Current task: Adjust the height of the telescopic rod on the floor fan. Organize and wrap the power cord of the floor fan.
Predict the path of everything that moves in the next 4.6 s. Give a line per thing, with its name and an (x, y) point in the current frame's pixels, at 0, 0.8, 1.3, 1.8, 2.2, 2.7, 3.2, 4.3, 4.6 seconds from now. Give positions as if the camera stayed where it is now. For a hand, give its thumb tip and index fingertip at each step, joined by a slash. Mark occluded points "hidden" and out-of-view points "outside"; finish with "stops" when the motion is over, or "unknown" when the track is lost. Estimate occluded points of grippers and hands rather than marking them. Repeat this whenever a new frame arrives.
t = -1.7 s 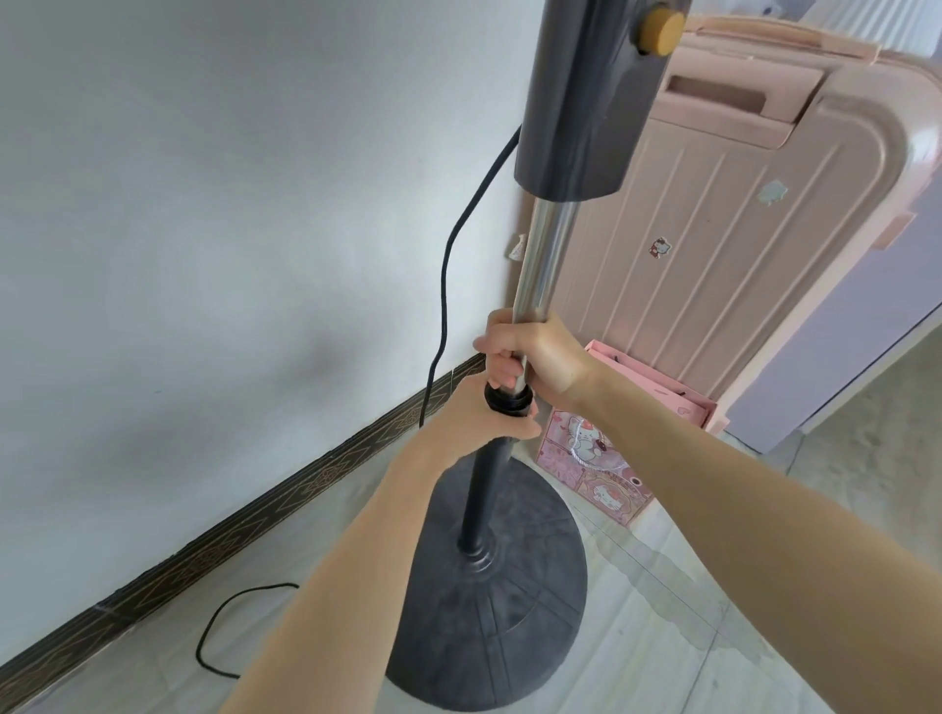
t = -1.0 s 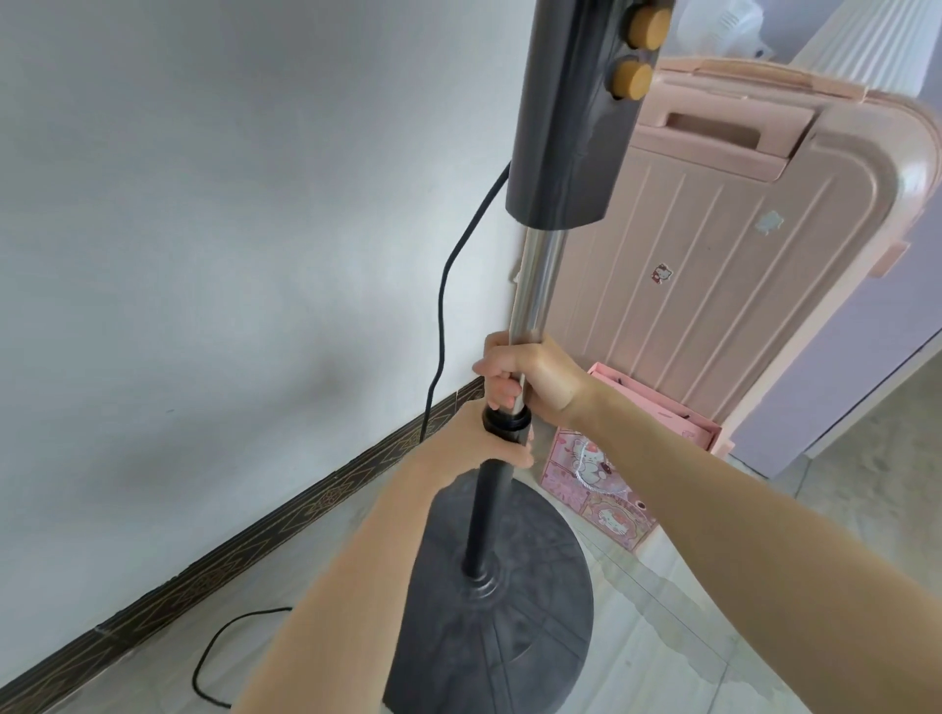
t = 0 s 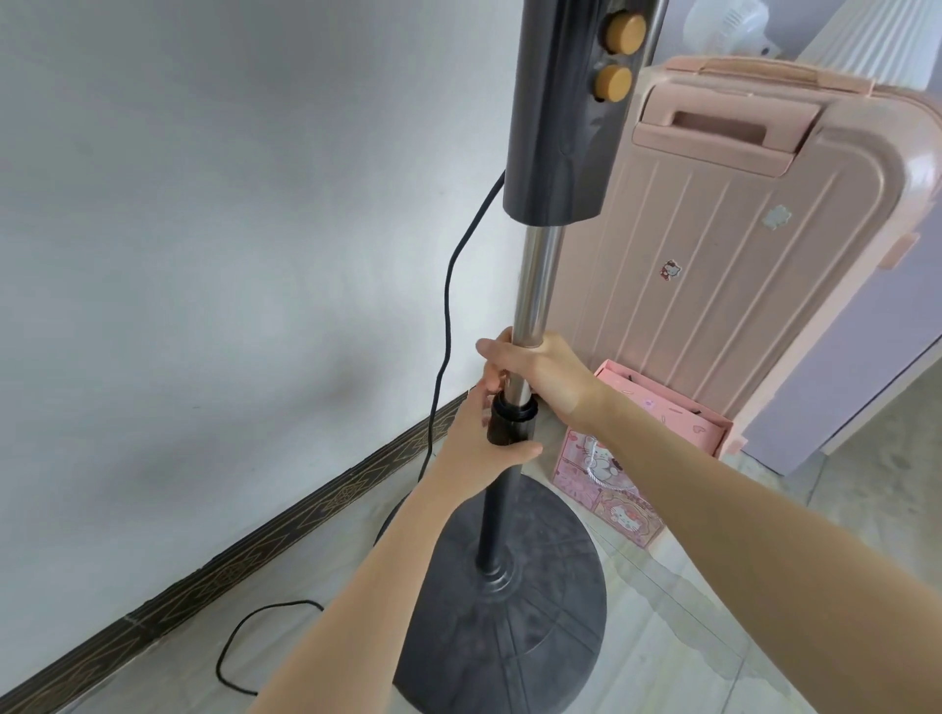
black power cord with plug: (431, 427) (442, 481) (479, 446) hidden hidden hidden hidden hidden hidden
left hand: (543, 443)/(517, 378) (443, 433)/(461, 451) (239, 251)/(270, 248) unknown
right hand: (476, 344)/(491, 378) (557, 452)/(552, 426) (497, 508)/(471, 539) unknown

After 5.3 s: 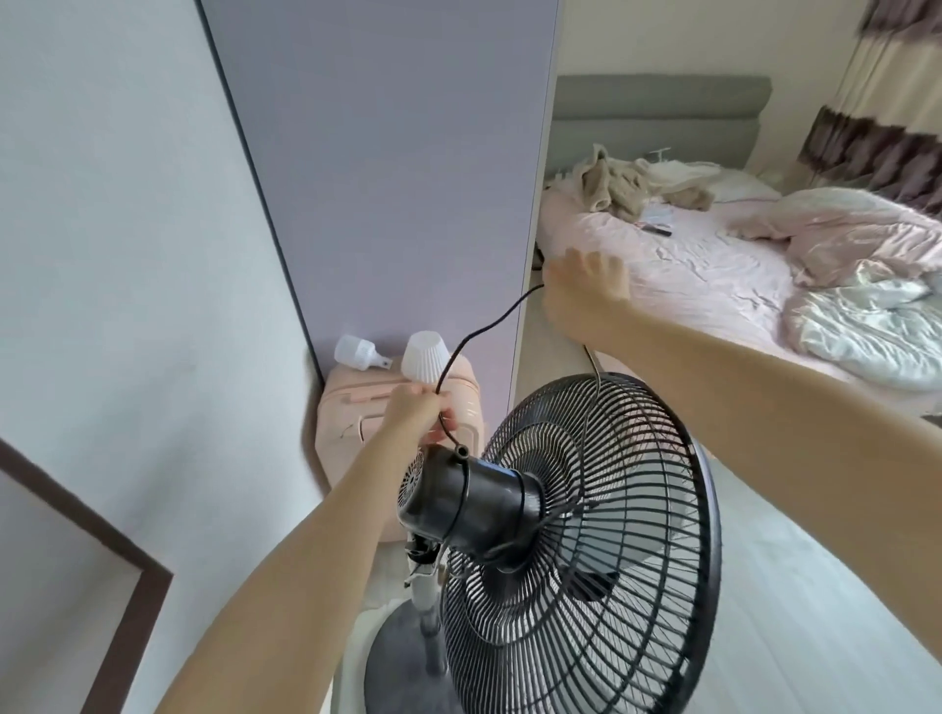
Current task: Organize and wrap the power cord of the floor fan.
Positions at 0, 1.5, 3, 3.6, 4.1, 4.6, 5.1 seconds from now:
black power cord with plug: (493, 324) (460, 291) (334, 565) outside (561, 657) (530, 552) (487, 495)
left hand: (448, 401)/(452, 400) (479, 300)/(485, 306) (285, 606)/(283, 618) outside outside (542, 544)/(541, 563) (493, 451)/(487, 451)
right hand: (565, 288)/(562, 284) (542, 355)/(524, 360) (386, 542)/(383, 555) (520, 656)/(504, 621) (647, 499)/(613, 495) (606, 395)/(597, 378) (534, 429)/(518, 428)

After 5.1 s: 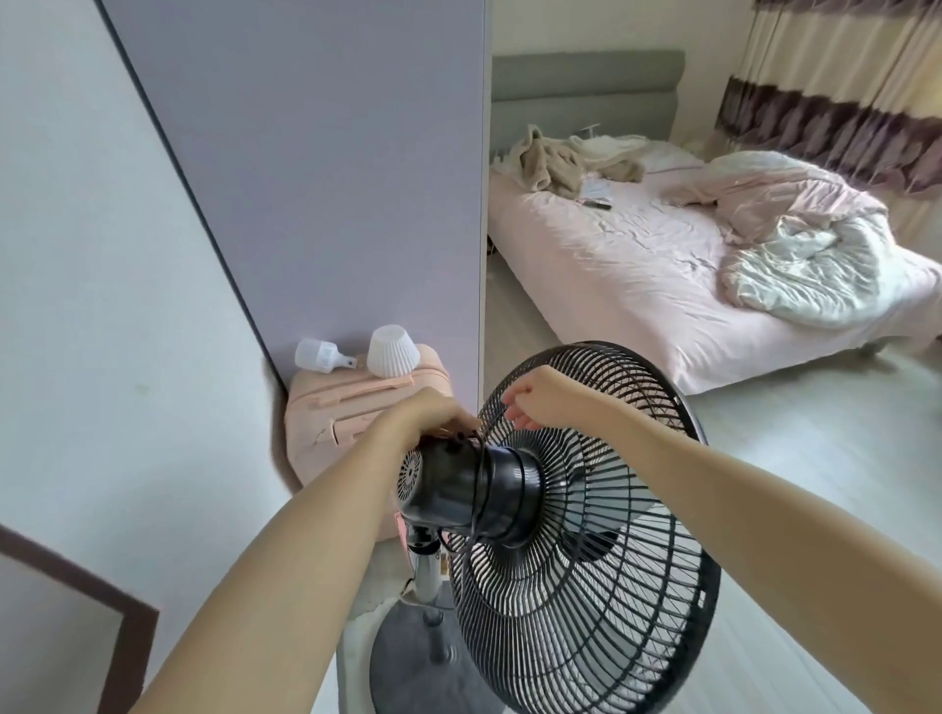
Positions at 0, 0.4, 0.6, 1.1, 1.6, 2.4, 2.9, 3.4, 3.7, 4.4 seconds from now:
black pedestal floor fan: (503, 508) (503, 508) (497, 511) (480, 502) (469, 492) (482, 501) (467, 494) (479, 487) (484, 488) (496, 491)
black power cord with plug: (480, 474) (466, 488) (463, 464) (451, 455) (422, 571) (381, 496) (448, 538) (467, 498) (480, 503) (478, 465)
left hand: (479, 430)/(473, 431) (433, 433)/(428, 442) (423, 433)/(420, 443) (381, 454)/(396, 482) (422, 542)/(431, 554) (379, 506)/(380, 520) (426, 527)/(433, 530) (466, 530)/(451, 526) (470, 515)/(459, 504) (493, 486)/(470, 429)
right hand: (518, 403)/(502, 405) (450, 462)/(462, 403) (436, 502)/(446, 400) (433, 501)/(428, 433) (431, 485)/(439, 410) (450, 464)/(452, 412) (431, 450)/(440, 398) (489, 461)/(463, 418) (496, 455)/(471, 437) (508, 432)/(514, 446)

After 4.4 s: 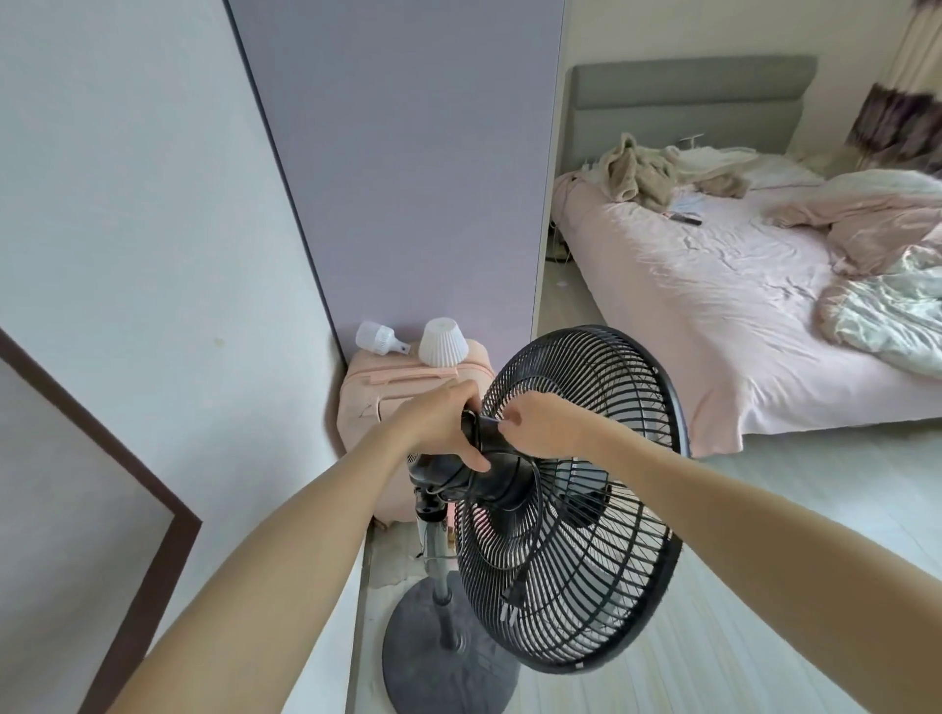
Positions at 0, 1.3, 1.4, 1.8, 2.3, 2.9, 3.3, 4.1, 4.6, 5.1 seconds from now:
black pedestal floor fan: (500, 481) (480, 482) (477, 485) (473, 495) (462, 486) (476, 504) (476, 497) (495, 485) (493, 482) (459, 475)
black power cord with plug: (477, 449) (452, 471) (451, 467) (442, 472) (402, 411) (413, 460) (438, 495) (411, 465) stops
left hand: (486, 470)/(476, 415) (460, 447)/(457, 418) (454, 428)/(448, 417) (421, 396)/(440, 432) (376, 434)/(383, 425) (411, 484)/(405, 495) (448, 516)/(449, 515) (456, 486)/(462, 405) (457, 496)/(458, 413) (422, 490)/(414, 414)
right hand: (506, 421)/(513, 437) (494, 419)/(485, 401) (489, 426)/(482, 407) (451, 419)/(444, 412) (450, 412)/(447, 389) (458, 427)/(437, 418) (460, 419)/(442, 413) (520, 385)/(508, 359) (565, 368)/(620, 345) (519, 344)/(535, 294)

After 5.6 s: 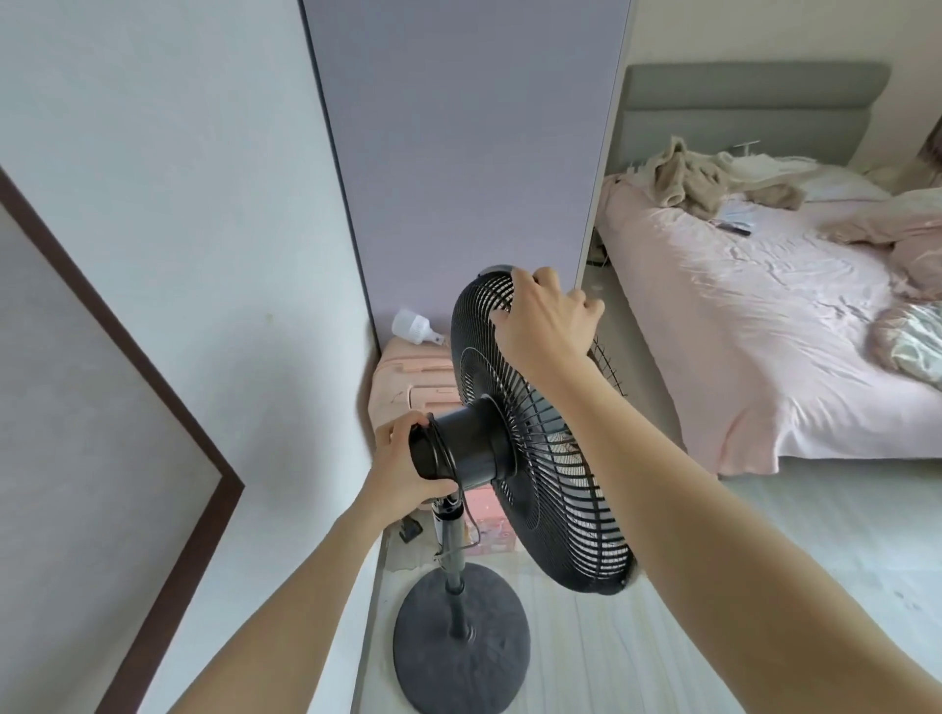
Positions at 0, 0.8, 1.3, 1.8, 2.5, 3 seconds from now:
left hand: (453, 486)/(431, 425) (468, 471)/(433, 412) (484, 460)/(464, 411) (457, 480)/(439, 415) (459, 506)/(428, 443) (451, 476)/(418, 414)
right hand: (505, 311)/(519, 282) (518, 331)/(523, 302) (514, 349)/(522, 295) (500, 508)/(491, 436) (503, 518)/(500, 455) (486, 493)/(484, 433)

